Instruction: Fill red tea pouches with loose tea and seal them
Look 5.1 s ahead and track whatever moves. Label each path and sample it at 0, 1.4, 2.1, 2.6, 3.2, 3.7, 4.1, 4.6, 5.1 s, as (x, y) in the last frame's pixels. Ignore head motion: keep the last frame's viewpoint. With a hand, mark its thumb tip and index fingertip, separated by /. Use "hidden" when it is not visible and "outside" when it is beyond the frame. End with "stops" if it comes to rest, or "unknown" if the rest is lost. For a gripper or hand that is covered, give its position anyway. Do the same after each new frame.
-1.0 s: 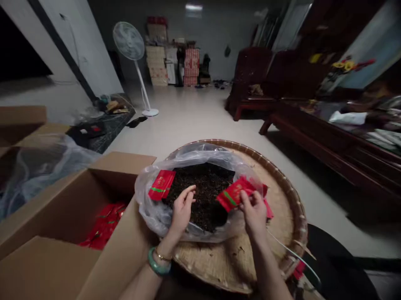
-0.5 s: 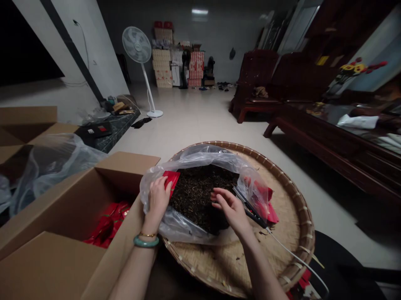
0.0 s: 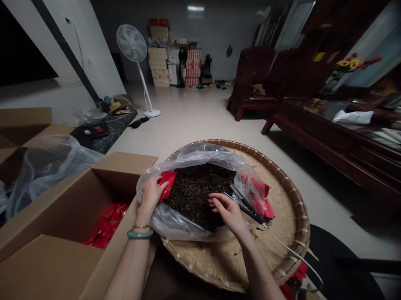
red tea pouch with green stripe: (165, 183) (209, 199) (210, 205) (211, 205) (209, 202) (198, 197) (194, 197) (190, 197) (197, 193)
left hand: (166, 181)/(164, 178) (198, 195)/(198, 199) (204, 206)/(209, 196) (203, 211)/(209, 196) (202, 205)/(205, 194) (194, 200)/(194, 189) (190, 201)/(192, 188) (180, 195)/(188, 188) (184, 193)/(188, 193)
right hand: (212, 198)/(209, 196) (202, 201)/(201, 202) (211, 200)/(203, 204) (207, 202)/(203, 211) (211, 195)/(201, 201) (211, 187)/(201, 178) (206, 189)/(196, 183) (207, 190)/(200, 187) (206, 190)/(200, 186)

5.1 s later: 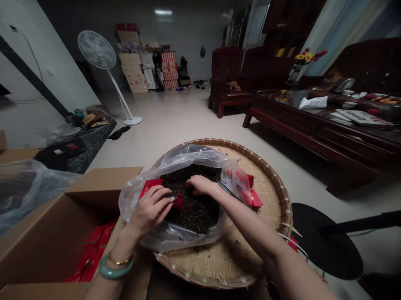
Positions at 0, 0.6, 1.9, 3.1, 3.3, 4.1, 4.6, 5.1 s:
right hand: (195, 193)/(189, 190) (193, 179)/(195, 177) (181, 196)/(172, 193) (182, 195)/(180, 196) (179, 195)/(181, 188) (183, 202)/(180, 202) (193, 190)/(189, 187) (191, 204)/(189, 199)

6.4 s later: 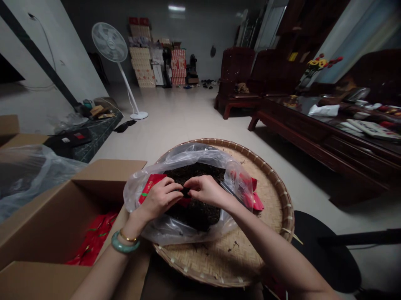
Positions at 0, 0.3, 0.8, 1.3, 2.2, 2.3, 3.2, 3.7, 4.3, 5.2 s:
red tea pouch with green stripe: (185, 201) (185, 200) (192, 195) (198, 210) (203, 205) (204, 205) (206, 208) (203, 214) (201, 211) (200, 216)
left hand: (180, 196)/(184, 196) (180, 194)/(184, 193) (197, 199)/(197, 194) (195, 209)/(199, 202) (199, 209)/(195, 206) (199, 209)/(195, 207) (199, 209)/(193, 215) (201, 204)/(201, 204) (195, 205)/(200, 197) (194, 215)/(198, 214)
right hand: (191, 192)/(182, 190) (187, 197)/(183, 191) (195, 187)/(195, 180) (206, 214)/(200, 215) (211, 198)/(211, 194) (210, 197)/(212, 195) (212, 191)/(214, 184) (205, 203)/(205, 208) (202, 203)/(202, 206) (207, 215)/(201, 212)

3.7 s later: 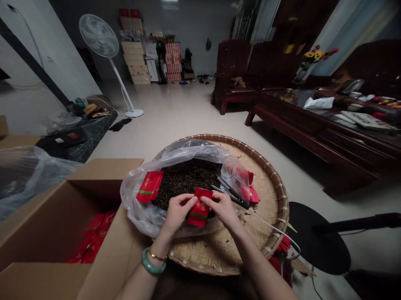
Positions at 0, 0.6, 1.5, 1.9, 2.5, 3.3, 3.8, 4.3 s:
left hand: (198, 199)/(198, 198) (192, 199)/(196, 192) (191, 209)/(195, 208) (195, 219)/(198, 219) (194, 215)/(199, 215) (195, 213)/(199, 213) stops
right hand: (201, 198)/(201, 202) (198, 198)/(198, 200) (203, 209)/(198, 206) (203, 201)/(201, 204) (191, 187)/(184, 182) (197, 177)/(196, 176) (201, 201)/(197, 199) (204, 202)/(197, 201)

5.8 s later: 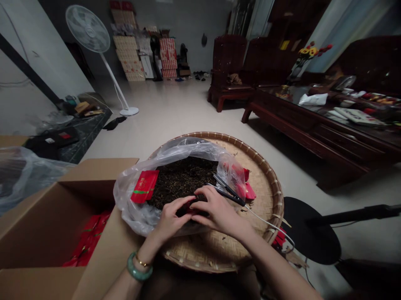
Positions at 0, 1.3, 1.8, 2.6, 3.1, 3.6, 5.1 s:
black handheld heat sealer: (229, 192) (229, 192) (229, 192) (211, 195) (209, 193) (208, 193) (232, 195)
left hand: (191, 211)/(194, 198) (196, 194)/(195, 199) (206, 204)/(204, 202) (208, 207)/(207, 203) (208, 209)/(205, 207) (208, 207)/(204, 205) (200, 194)/(200, 197)
right hand: (193, 216)/(191, 209) (197, 195)/(200, 198) (203, 193)/(204, 197) (213, 204)/(208, 189) (209, 198)/(203, 191) (208, 200)/(202, 193) (199, 196)/(201, 203)

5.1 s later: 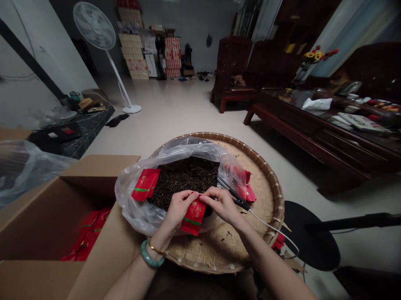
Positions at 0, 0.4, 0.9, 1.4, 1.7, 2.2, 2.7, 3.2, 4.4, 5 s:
red tea pouch with green stripe: (194, 214) (193, 211) (193, 211) (126, 189) (96, 226) hidden hidden hidden hidden hidden
red tea pouch with green stripe: (146, 184) (146, 184) (146, 184) (146, 184) (146, 184) (148, 179) (146, 184) (193, 202) (187, 202) (187, 207)
left hand: (201, 194)/(201, 197) (194, 190)/(200, 192) (190, 191)/(196, 192) (156, 185)/(156, 176) (147, 181)/(141, 175) (148, 187)/(146, 175) (149, 183)/(152, 181) (192, 205)/(192, 197) (184, 201)/(186, 194) (180, 198)/(184, 195)
right hand: (200, 196)/(202, 203) (201, 196)/(200, 201) (192, 215)/(193, 208) (158, 209)/(157, 181) (187, 202)/(183, 197) (192, 205)/(188, 201) (196, 201)/(194, 197) (199, 197)/(198, 187) (199, 204)/(194, 201) (198, 201)/(190, 203)

